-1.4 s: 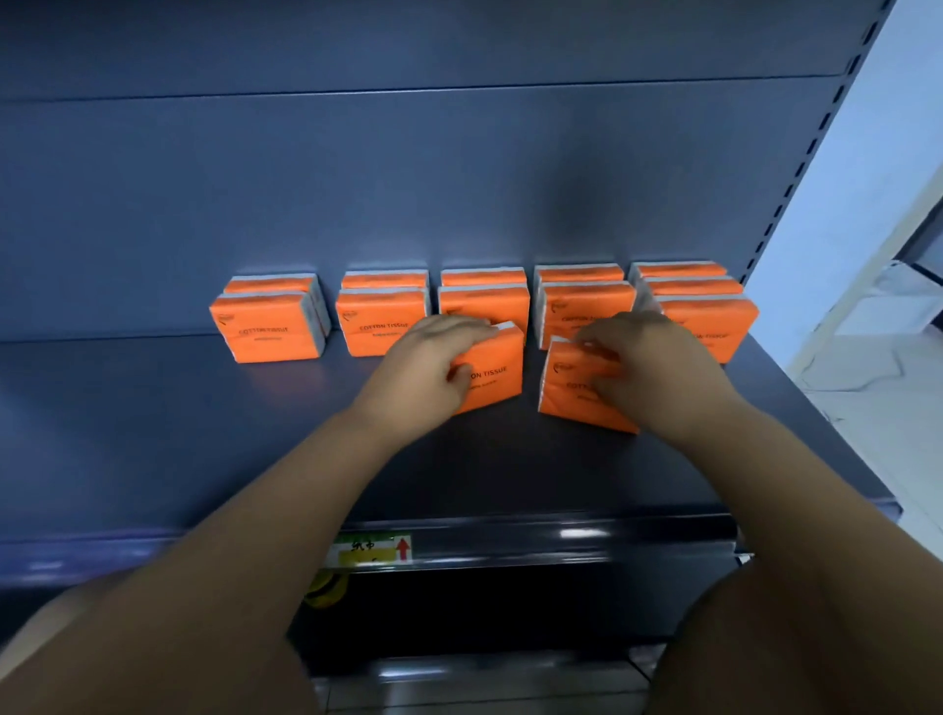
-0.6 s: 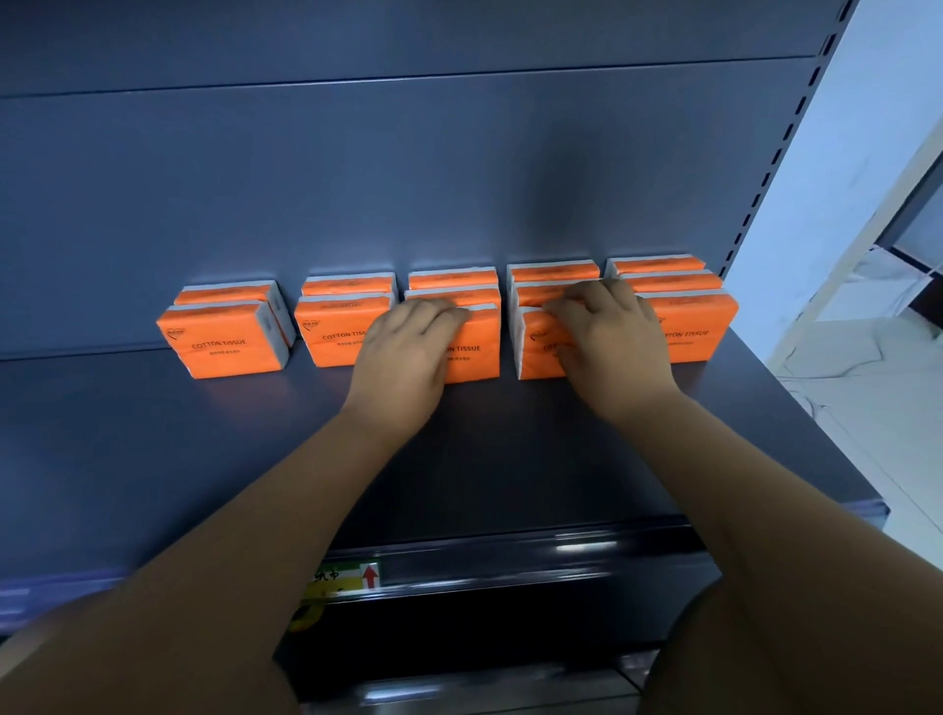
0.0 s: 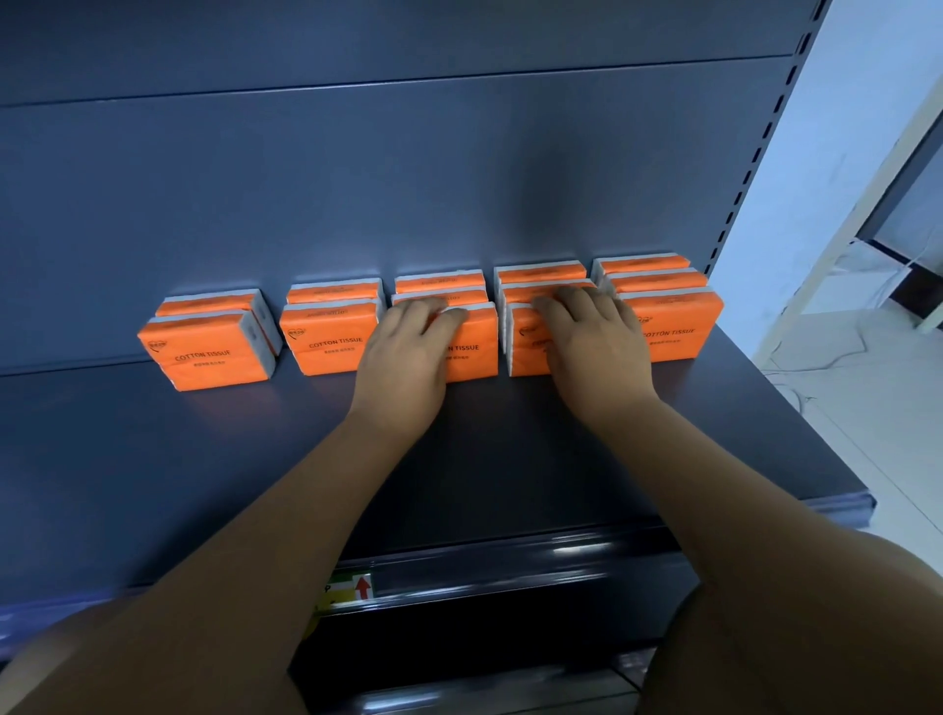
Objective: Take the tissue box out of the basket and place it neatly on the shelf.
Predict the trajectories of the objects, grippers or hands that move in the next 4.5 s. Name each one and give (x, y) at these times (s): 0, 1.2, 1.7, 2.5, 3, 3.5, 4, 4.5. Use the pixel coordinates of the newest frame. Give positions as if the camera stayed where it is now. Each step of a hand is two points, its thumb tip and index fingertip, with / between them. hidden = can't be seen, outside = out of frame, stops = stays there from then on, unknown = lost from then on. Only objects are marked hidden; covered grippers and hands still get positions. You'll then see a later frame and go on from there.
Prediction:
orange tissue pack: (551, 339) (571, 335) stops
orange tissue pack: hidden hidden hidden outside outside hidden outside (192, 436)
orange tissue pack: hidden hidden hidden outside outside outside (303, 401) (329, 420)
left hand: (422, 353)/(451, 312) (122, 479)/(12, 412) unknown
right hand: (563, 345)/(548, 297) (171, 463)/(222, 351) outside outside outside outside (337, 418)/(317, 399) (350, 424)/(332, 368)

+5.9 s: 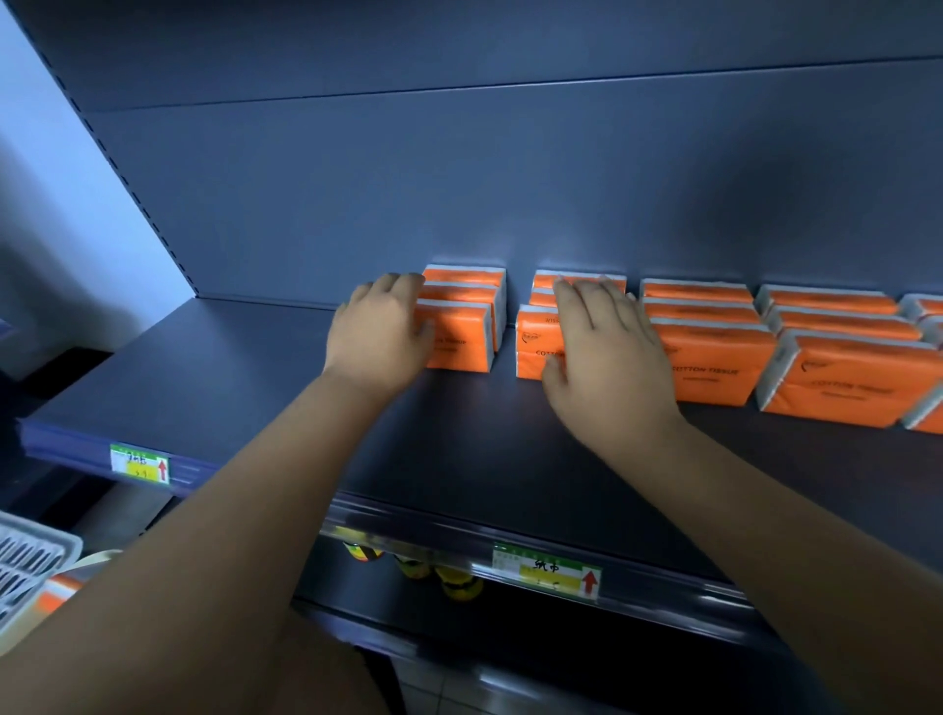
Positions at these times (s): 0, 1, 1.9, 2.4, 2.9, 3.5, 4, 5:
orange tissue pack: hidden hidden outside outside outside (383, 361) (638, 428) (814, 443)
orange tissue pack: hidden hidden outside outside (35, 568) (553, 345) outside outside
left hand: (419, 324)/(413, 291) outside outside outside outside (375, 421)/(308, 345) (679, 495)/(651, 427) (804, 433)/(783, 401)
right hand: (559, 358)/(567, 287) outside outside outside (26, 605)/(34, 601) (551, 387)/(554, 349) outside outside

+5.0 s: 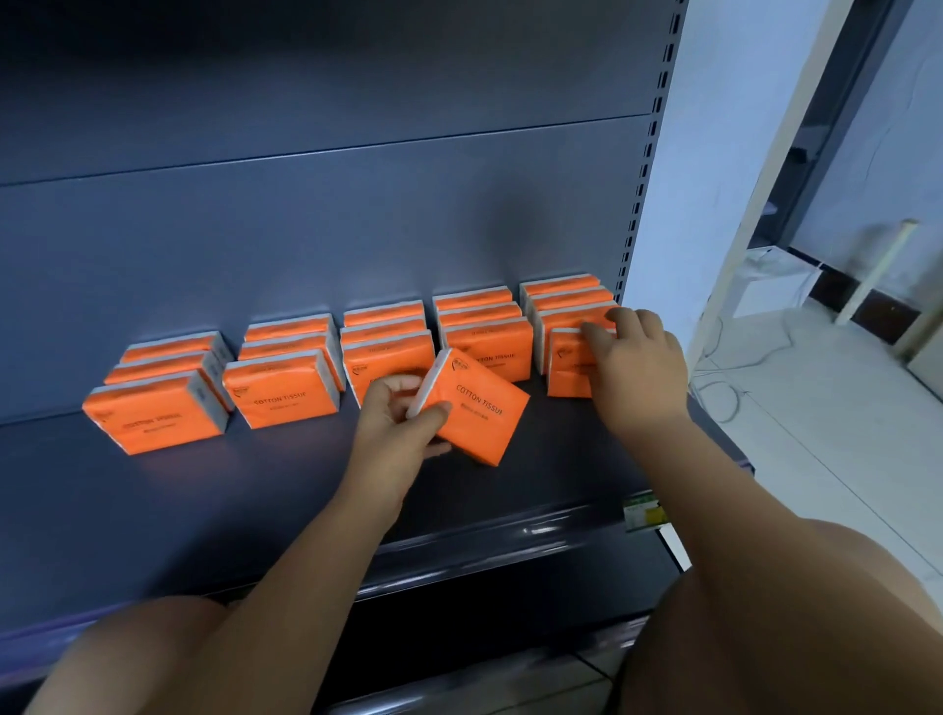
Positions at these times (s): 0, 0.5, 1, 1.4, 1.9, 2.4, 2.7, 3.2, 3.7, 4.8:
orange tissue pack: (471, 407) (478, 402) (489, 391) (491, 374) (492, 374) (462, 366) stops
left hand: (442, 405)/(425, 386) (445, 420)/(431, 390) (460, 412)/(457, 389) (458, 402)/(457, 378) (450, 398)/(446, 377) (274, 445)/(238, 408) outside unknown
right hand: (617, 378)/(603, 343) (595, 370)/(593, 332) (534, 400)/(528, 395) (519, 391)/(530, 355) (535, 382)/(544, 385) (307, 417)/(327, 360) outside outside outside outside

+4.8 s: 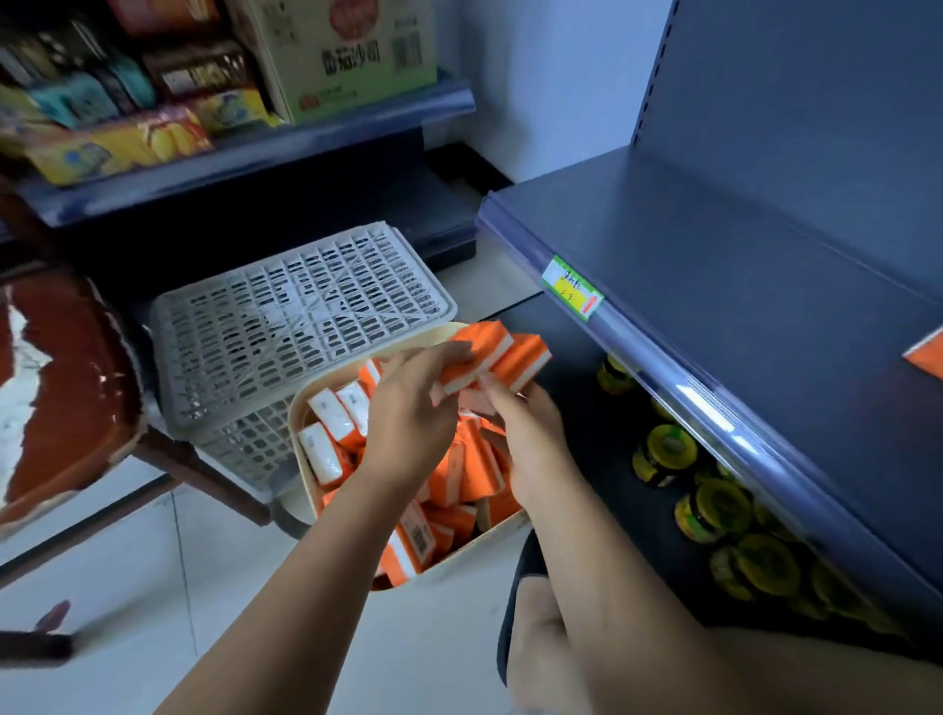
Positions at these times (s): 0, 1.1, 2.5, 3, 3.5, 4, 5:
orange tissue pack: (471, 358) hidden outside outside outside outside outside
orange tissue pack: (516, 364) outside outside outside outside outside outside
left hand: (445, 400)/(463, 343) outside outside outside outside outside (390, 451)/(358, 416)
right hand: (474, 366)/(485, 376) outside outside outside outside outside (505, 447)/(532, 425)

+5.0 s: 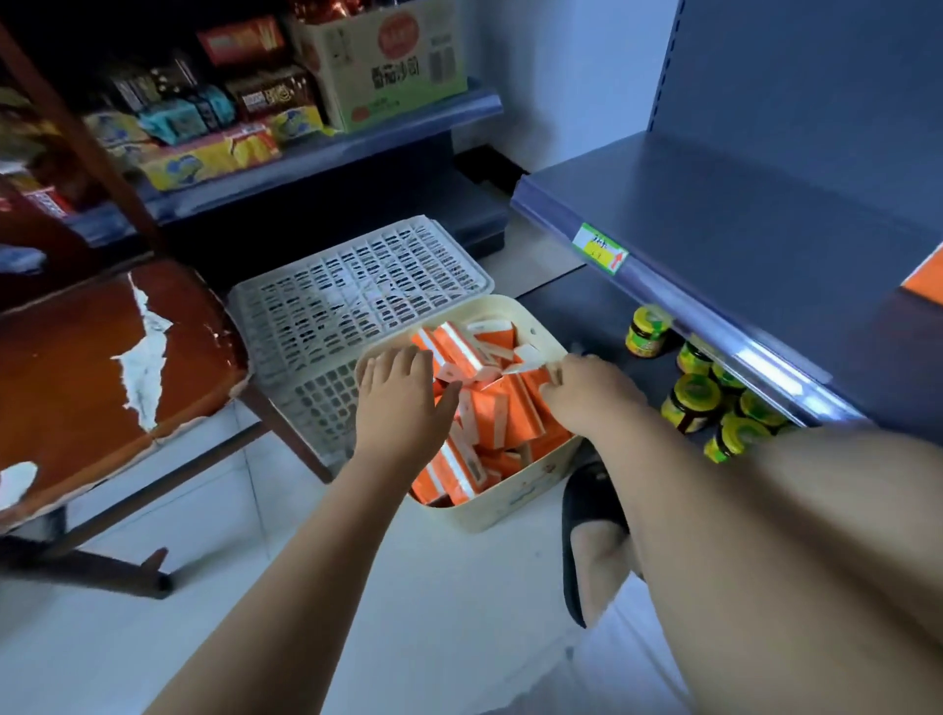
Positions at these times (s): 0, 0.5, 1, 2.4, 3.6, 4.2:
orange tissue pack: (466, 351) (472, 345) (493, 326) outside (879, 312) outside
orange tissue pack: hidden (531, 387) (527, 366) outside outside outside
left hand: (455, 381)/(425, 359) (459, 377)/(471, 341) (483, 325)/(471, 327) outside (843, 306)/(890, 259) (929, 300)/(918, 272)
right hand: (549, 378)/(570, 364) (536, 391)/(552, 372) (533, 372)/(539, 375) outside outside outside

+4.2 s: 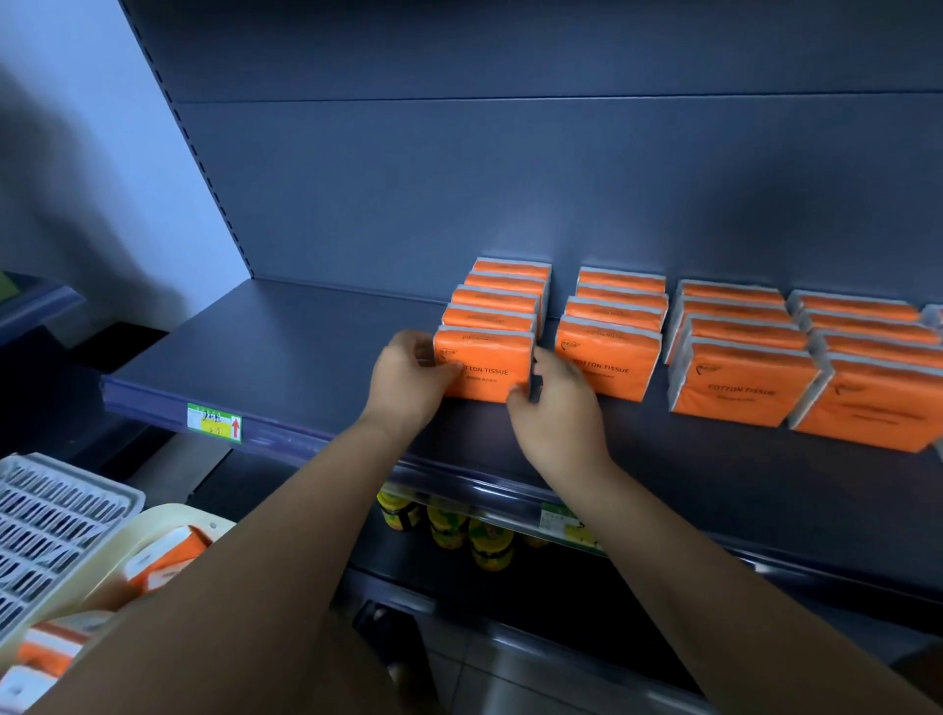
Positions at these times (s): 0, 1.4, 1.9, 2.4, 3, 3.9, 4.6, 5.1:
orange tissue pack: hidden hidden (139, 689) (179, 678) (125, 564) (594, 400) (615, 399) (619, 381)
orange tissue pack: hidden hidden (174, 650) (207, 630) (200, 462) (799, 440) (749, 431) (751, 410)
left hand: (453, 366)/(439, 347) outside (139, 662)/(102, 657) (136, 687)/(167, 650) (83, 560)/(76, 571) (579, 404)/(569, 359) (596, 395)/(642, 354) (596, 380)/(627, 330)
right hand: (516, 389)/(514, 365) (94, 625)/(154, 559) (186, 642)/(220, 633) (231, 637)/(237, 628) (221, 462)/(230, 445) (823, 452)/(822, 424) (770, 454)/(785, 388) (773, 427)/(779, 365)

